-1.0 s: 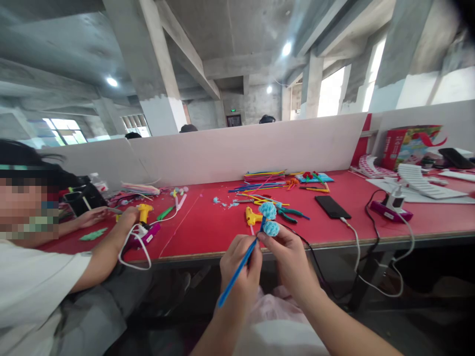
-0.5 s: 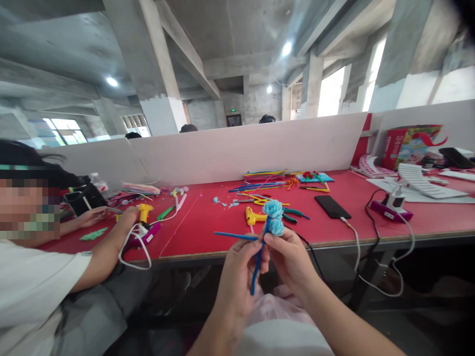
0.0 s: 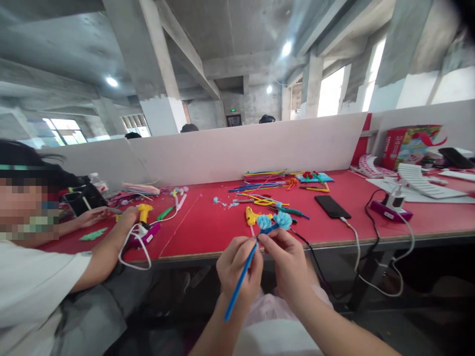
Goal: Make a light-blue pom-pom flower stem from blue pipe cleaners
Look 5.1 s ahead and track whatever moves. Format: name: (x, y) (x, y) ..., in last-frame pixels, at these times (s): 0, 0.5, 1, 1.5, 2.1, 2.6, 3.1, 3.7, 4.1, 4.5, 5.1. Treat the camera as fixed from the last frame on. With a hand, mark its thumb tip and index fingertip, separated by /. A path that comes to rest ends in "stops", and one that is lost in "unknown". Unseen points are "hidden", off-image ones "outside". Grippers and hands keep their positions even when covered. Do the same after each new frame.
blue pipe-cleaner stem with light-blue pom-poms: (266, 231) (260, 239) (259, 238) (261, 230) (259, 229) (265, 229) (262, 234) (261, 233) (261, 238) (253, 229) (261, 235)
left hand: (255, 249)/(261, 244) (256, 240)/(258, 249) (258, 239)/(261, 246) (258, 241)/(260, 246) (255, 238)/(259, 245) (259, 245)/(264, 243) (258, 237)/(261, 249) (256, 238)/(261, 250) (259, 239)/(265, 249) (253, 240)/(256, 244) (257, 237)/(258, 252)
right hand: (261, 236)/(266, 245) (262, 240)/(263, 242) (263, 235)/(263, 241) (261, 235)/(261, 234) (261, 232)/(262, 237) (265, 234)/(269, 243) (262, 233)/(264, 244) (262, 234)/(267, 243) (262, 238)/(265, 243) (258, 232)/(261, 237) (261, 235)/(262, 241)

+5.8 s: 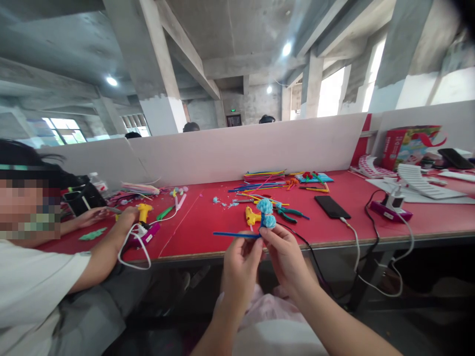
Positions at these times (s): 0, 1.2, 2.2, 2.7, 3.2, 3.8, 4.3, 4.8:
right hand: (261, 230)/(262, 234) (264, 231)/(266, 241) (263, 228)/(263, 237) (261, 227)/(263, 236) (259, 226)/(262, 235) (260, 230)/(261, 237) (260, 227)/(266, 236) (267, 221)/(276, 232)

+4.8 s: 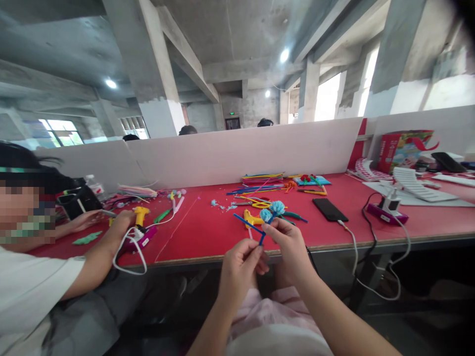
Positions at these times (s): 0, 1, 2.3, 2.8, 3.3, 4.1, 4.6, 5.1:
blue pipe-cleaner stem with light-blue pom-poms: (266, 226) (255, 231) (253, 224) (257, 224) (256, 229) (254, 229) (247, 215) (247, 216)
single light-blue pom-pom on a blue pipe cleaner: (277, 207) (277, 207) (277, 207) (277, 207) (277, 207) (277, 207) (277, 205) (276, 183)
left hand: (262, 245)/(264, 252) (251, 233)/(256, 240) (250, 232)/(252, 243) (253, 235)/(256, 244) (254, 234)/(256, 244) (253, 237)/(253, 243) (249, 220)/(250, 222) (248, 222)/(250, 223)
right hand: (265, 223)/(274, 234) (257, 227)/(262, 235) (255, 228)/(257, 237) (257, 230)/(260, 239) (258, 231)/(259, 239) (254, 230)/(258, 237) (280, 204)/(282, 201) (276, 190)/(276, 193)

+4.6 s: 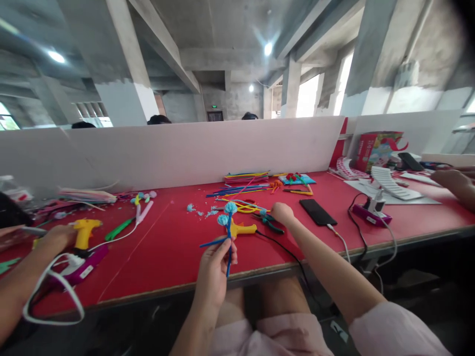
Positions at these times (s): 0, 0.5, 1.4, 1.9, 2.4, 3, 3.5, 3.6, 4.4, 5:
blue pipe-cleaner stem with light-blue pom-poms: (229, 233) (228, 236) (231, 247) (232, 248) (238, 246) (239, 252) (237, 256) (237, 256) (247, 255) (245, 255)
single light-blue pom-pom on a blue pipe cleaner: (263, 212) (263, 188) (242, 240) (241, 241) (251, 231) (246, 238) (256, 249) (252, 245) (260, 249) (258, 246)
left hand: (231, 241)/(232, 242) (230, 246)/(232, 245) (240, 260)/(240, 248) (242, 261)/(236, 247) (249, 263)/(243, 243) (250, 261)/(251, 276) (246, 267)/(251, 283) (246, 267)/(252, 282) (251, 270)/(257, 285) (247, 268)/(251, 264)
right hand: (268, 210)/(270, 207) (264, 197)/(264, 199) (241, 253)/(247, 257) (242, 254)/(247, 257) (247, 247)/(253, 255) (245, 252)/(250, 255) (244, 258)/(248, 259) (245, 258)/(246, 261) (248, 264)/(249, 268) (248, 259)/(251, 259)

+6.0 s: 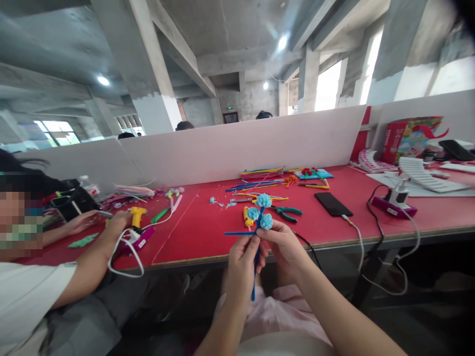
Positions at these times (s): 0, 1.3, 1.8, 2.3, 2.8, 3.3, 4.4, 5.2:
blue pipe-cleaner stem with light-blue pom-poms: (258, 227) (255, 229) (250, 228) (252, 229) (255, 232) (255, 228) (270, 241) (285, 255)
single light-blue pom-pom on a blue pipe cleaner: (266, 222) (261, 224) (258, 221) (257, 224) (259, 223) (263, 222) hidden (289, 269)
left hand: (259, 235)/(263, 250) (259, 234)/(259, 236) (255, 234)/(253, 235) (258, 237)/(257, 239) (259, 238)/(260, 242) (257, 235)/(255, 239) (266, 245)/(264, 249) (263, 269)/(274, 257)
right hand: (259, 232)/(259, 235) (255, 232)/(256, 231) (256, 237)/(257, 239) (263, 234)/(261, 240) (261, 241)/(264, 239) (269, 252)/(255, 242) (276, 254)/(269, 260) (271, 242)/(272, 243)

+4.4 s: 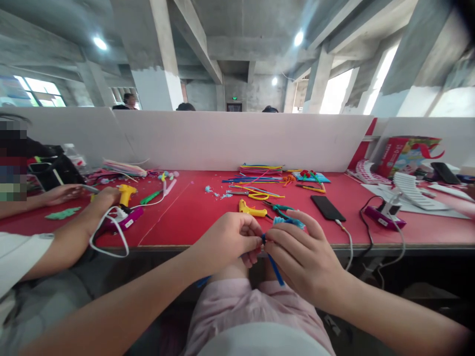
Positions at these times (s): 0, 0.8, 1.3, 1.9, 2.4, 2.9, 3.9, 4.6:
blue pipe-cleaner stem with light-blue pom-poms: (272, 235) (286, 251) (278, 229) (265, 223) (275, 236) (288, 254) (281, 245) (279, 231)
single light-blue pom-pom on a blue pipe cleaner: hidden (290, 266) (282, 229) (269, 211) (281, 230) (297, 257) (288, 254) (286, 226)
left hand: (268, 240)/(264, 243) (261, 263)/(273, 252) (269, 232)/(266, 236) (262, 228)/(262, 233) (259, 237)/(261, 241) (271, 254)/(271, 257) (258, 236)/(261, 245) (252, 237)/(256, 239)
right hand: (276, 250)/(267, 255) (274, 237)/(274, 238) (273, 231)/(270, 225) (270, 234)/(268, 239) (267, 242)/(270, 246) (278, 239)/(276, 243) (267, 231)/(268, 241) (262, 244)/(259, 261)

